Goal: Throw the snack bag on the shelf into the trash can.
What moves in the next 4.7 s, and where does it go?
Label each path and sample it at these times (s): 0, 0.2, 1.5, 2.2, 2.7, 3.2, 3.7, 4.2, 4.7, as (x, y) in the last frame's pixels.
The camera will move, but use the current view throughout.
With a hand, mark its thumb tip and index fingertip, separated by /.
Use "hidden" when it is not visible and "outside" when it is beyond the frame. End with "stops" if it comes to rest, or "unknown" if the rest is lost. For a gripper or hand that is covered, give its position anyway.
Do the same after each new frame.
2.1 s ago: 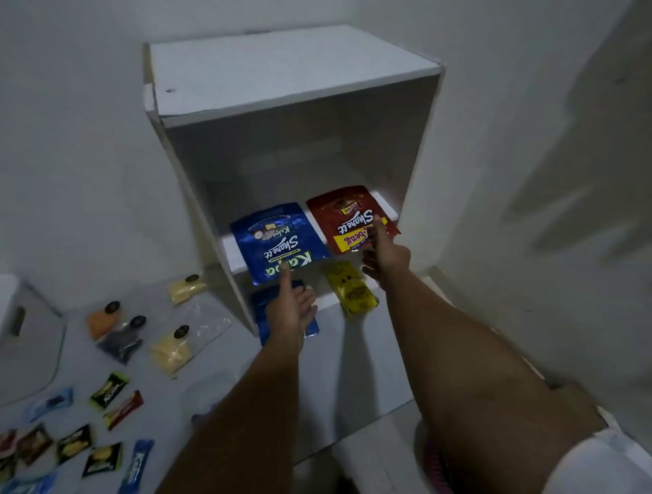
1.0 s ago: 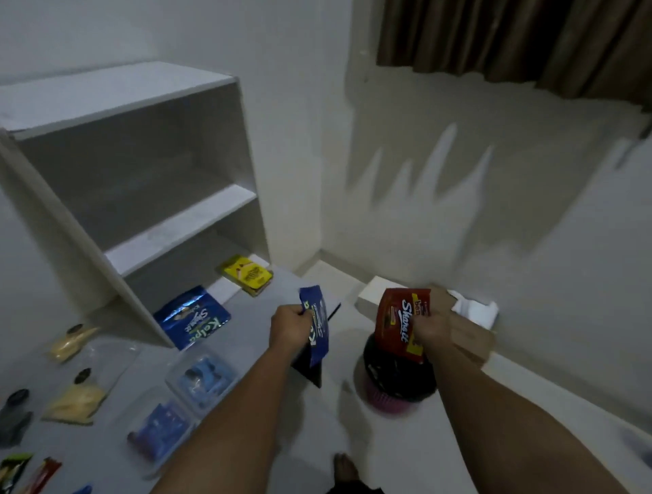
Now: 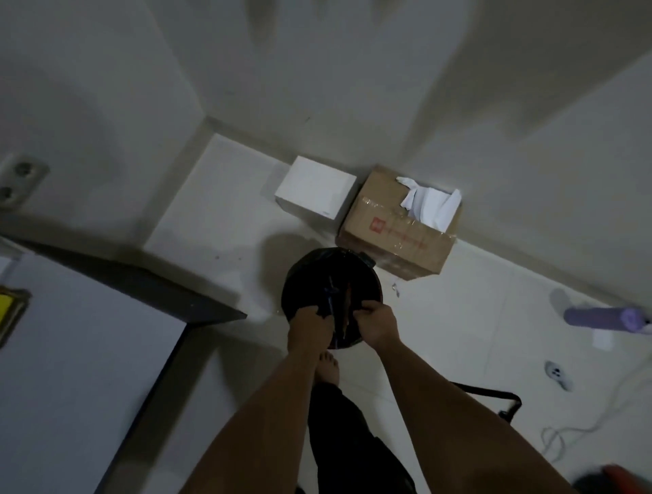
blue Kalpa snack bag: outside outside outside outside outside outside (222, 417) (351, 354) (355, 314)
yellow snack box: (8, 311) (8, 311) (8, 311) outside outside (5, 406) (361, 400) (434, 353) (383, 311)
left hand: (330, 316)/(322, 314) (315, 314)/(302, 318) outside outside outside outside (192, 488)/(208, 461) (355, 370)/(352, 368) (353, 336)/(336, 327)
right hand: (359, 316)/(359, 308) (349, 309)/(352, 304) outside outside outside (18, 440)/(17, 427) (374, 442)/(373, 428) (450, 372)/(453, 369) (405, 321)/(412, 306)

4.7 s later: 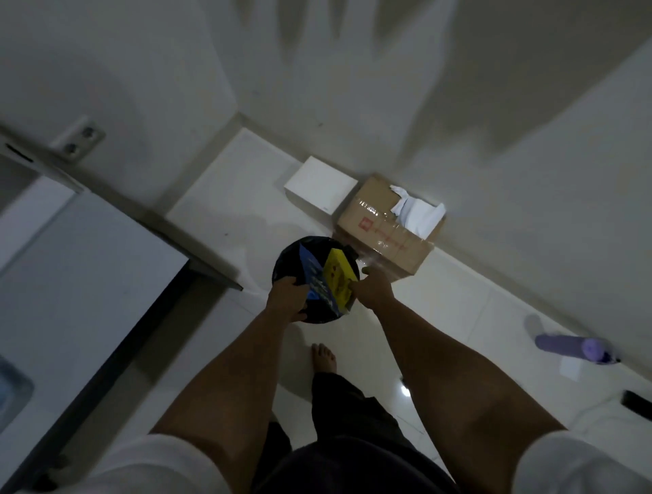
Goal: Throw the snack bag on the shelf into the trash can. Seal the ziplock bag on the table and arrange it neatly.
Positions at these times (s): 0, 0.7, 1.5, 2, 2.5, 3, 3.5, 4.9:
yellow snack box: (340, 278) (247, 400) hidden hidden hidden hidden hidden hidden
left hand: (309, 288)/(300, 282) (50, 443)/(65, 430) outside outside outside outside outside unknown
right hand: (352, 284)/(362, 277) (205, 379)/(216, 363) outside outside outside outside outside unknown

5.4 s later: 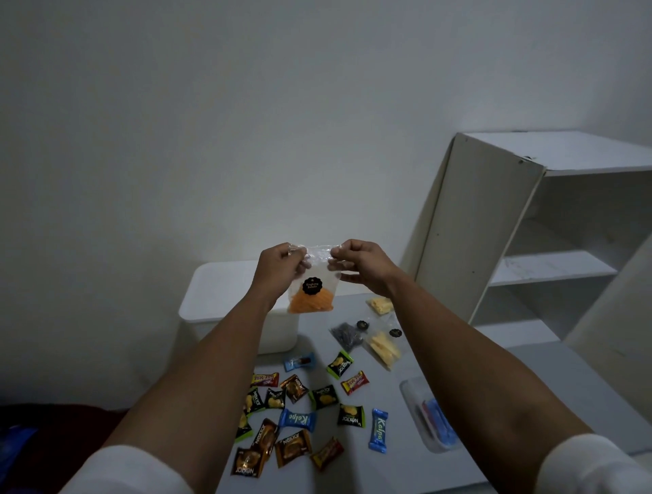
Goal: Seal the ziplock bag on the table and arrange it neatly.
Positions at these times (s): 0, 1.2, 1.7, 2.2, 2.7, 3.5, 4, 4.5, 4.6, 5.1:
left hand: (301, 251)/(305, 260) (302, 253)/(309, 266) (301, 255)/(312, 266) (304, 255)/(314, 269) (307, 255)/(315, 268) (299, 251)/(309, 262) (302, 254)/(306, 267) (298, 265)/(303, 268) (301, 266)/(306, 269) (308, 256)/(314, 263)
right hand: (332, 252)/(336, 256) (335, 263)/(339, 266) (336, 256)/(336, 263) (323, 260)/(325, 268) (324, 262)/(327, 270) (335, 259)/(329, 262) (324, 264)/(319, 262) (311, 266)/(315, 274) (316, 266)/(317, 273) (324, 262)/(322, 269)

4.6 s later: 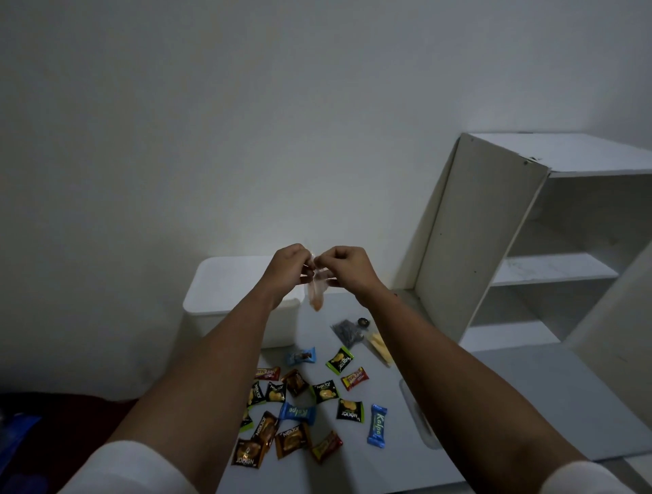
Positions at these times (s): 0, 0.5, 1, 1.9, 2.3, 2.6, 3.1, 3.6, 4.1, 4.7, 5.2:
ziplock bag of orange snacks: (317, 284) (322, 280) (316, 280) (313, 286) (306, 292) (320, 282) (318, 289) (339, 280) (317, 283) (315, 288) (315, 288)
left hand: (305, 261)/(310, 264) (312, 251)/(318, 258) (319, 249)/(317, 261) (314, 253)/(317, 266) (313, 260)/(314, 268) (315, 263)/(316, 276) (313, 278)/(307, 250) (328, 274)/(332, 273) (319, 285)/(316, 285) (343, 306)/(338, 303) (347, 326)/(348, 326)
right hand: (320, 261)/(321, 268) (328, 258)/(326, 264) (331, 256)/(327, 263) (328, 267)/(323, 270) (325, 267)/(325, 273) (326, 265)/(324, 271) (345, 274)/(342, 278) (349, 263)/(351, 262) (329, 282)/(327, 279) (374, 297)/(374, 302) (376, 314)/(383, 311)

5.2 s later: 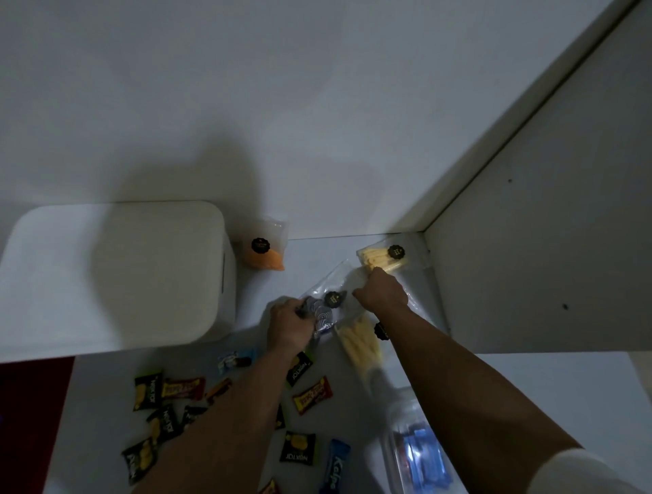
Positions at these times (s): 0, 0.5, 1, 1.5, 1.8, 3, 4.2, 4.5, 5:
ziplock bag of dark snacks: (327, 306) (318, 301) (281, 382) outside outside outside outside outside outside
left hand: (308, 317)/(308, 319) (305, 307)/(306, 320) (252, 362)/(267, 374) outside outside outside outside outside outside
right hand: (357, 292)/(368, 281) (344, 280)/(347, 275) (273, 390)/(275, 378) outside outside outside outside outside outside

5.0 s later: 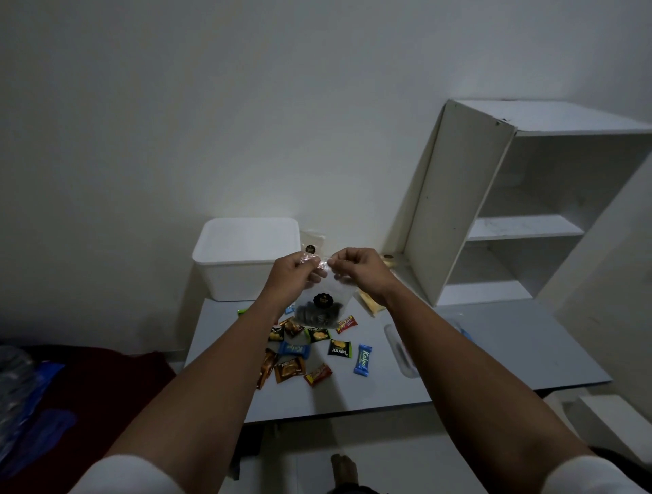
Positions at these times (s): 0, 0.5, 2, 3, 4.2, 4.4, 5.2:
ziplock bag of dark snacks: (323, 298) (319, 303) (335, 298) (308, 295) (312, 275) (321, 282) (341, 265)
left hand: (314, 259)/(322, 265) (316, 262)/(320, 266) (317, 247)/(320, 269) (304, 255)/(316, 259) (310, 251)/(310, 265) (317, 260)/(316, 273) (335, 257)/(334, 244)
right hand: (330, 263)/(330, 268) (326, 266)/(328, 271) (326, 263)/(328, 271) (309, 257)/(310, 249) (323, 258)/(320, 262) (329, 262)/(327, 265) (359, 256)/(356, 258)

